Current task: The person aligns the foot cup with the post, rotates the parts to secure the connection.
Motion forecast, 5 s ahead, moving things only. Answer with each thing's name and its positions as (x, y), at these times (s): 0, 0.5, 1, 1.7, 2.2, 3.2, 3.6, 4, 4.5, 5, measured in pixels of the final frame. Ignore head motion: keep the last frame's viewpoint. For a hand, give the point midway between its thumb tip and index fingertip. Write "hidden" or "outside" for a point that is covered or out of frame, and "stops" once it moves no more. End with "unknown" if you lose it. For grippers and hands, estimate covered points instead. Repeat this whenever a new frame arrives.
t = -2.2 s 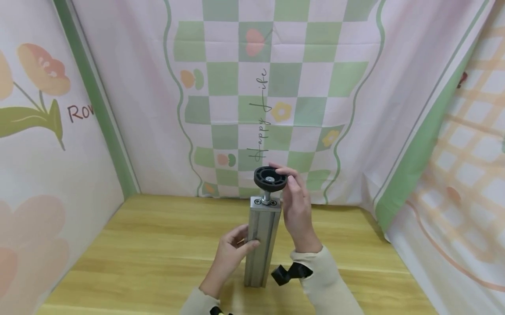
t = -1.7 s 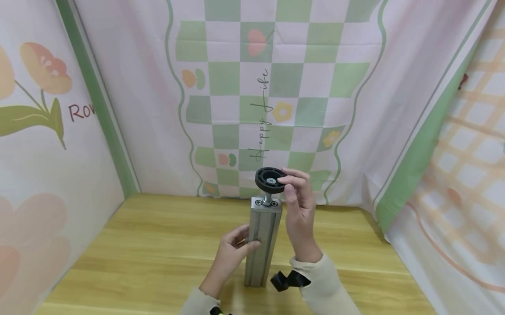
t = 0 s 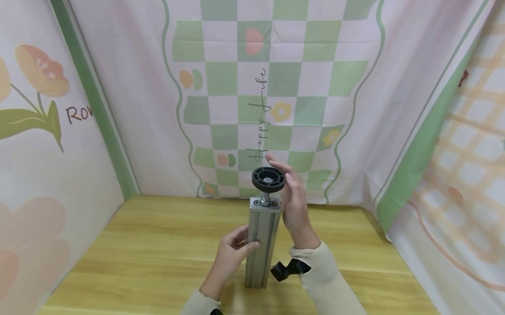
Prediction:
right hand: (288, 168) (291, 174) (291, 187) (294, 176) (285, 168) (280, 186) (291, 170) (289, 170) (290, 173) (285, 182)

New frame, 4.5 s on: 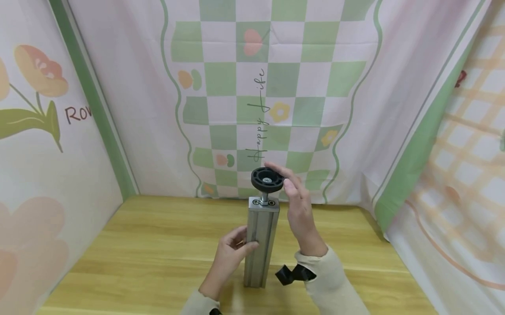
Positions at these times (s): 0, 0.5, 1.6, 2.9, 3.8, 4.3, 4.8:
right hand: (288, 173) (284, 182) (290, 171) (276, 181) (286, 170) (284, 180) (275, 182)

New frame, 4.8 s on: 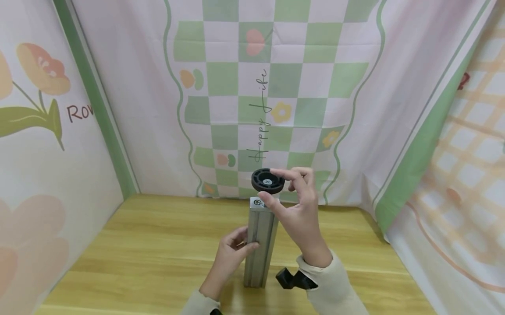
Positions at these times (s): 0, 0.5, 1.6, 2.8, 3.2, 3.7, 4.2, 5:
silver aluminum post: (260, 243) (260, 244) (259, 246) (261, 244) (257, 244) (250, 244) (236, 258) (239, 272)
black foot cup with threaded stem: (267, 182) (268, 182) (267, 188) (284, 179) (316, 188) (324, 211) (315, 251) (311, 279)
left hand: (267, 236) (268, 236) (276, 252) (273, 254) (260, 253) (247, 250) (236, 261) (241, 272)
right hand: (277, 184) (284, 183) (282, 194) (295, 186) (326, 193) (335, 214) (324, 256) (322, 277)

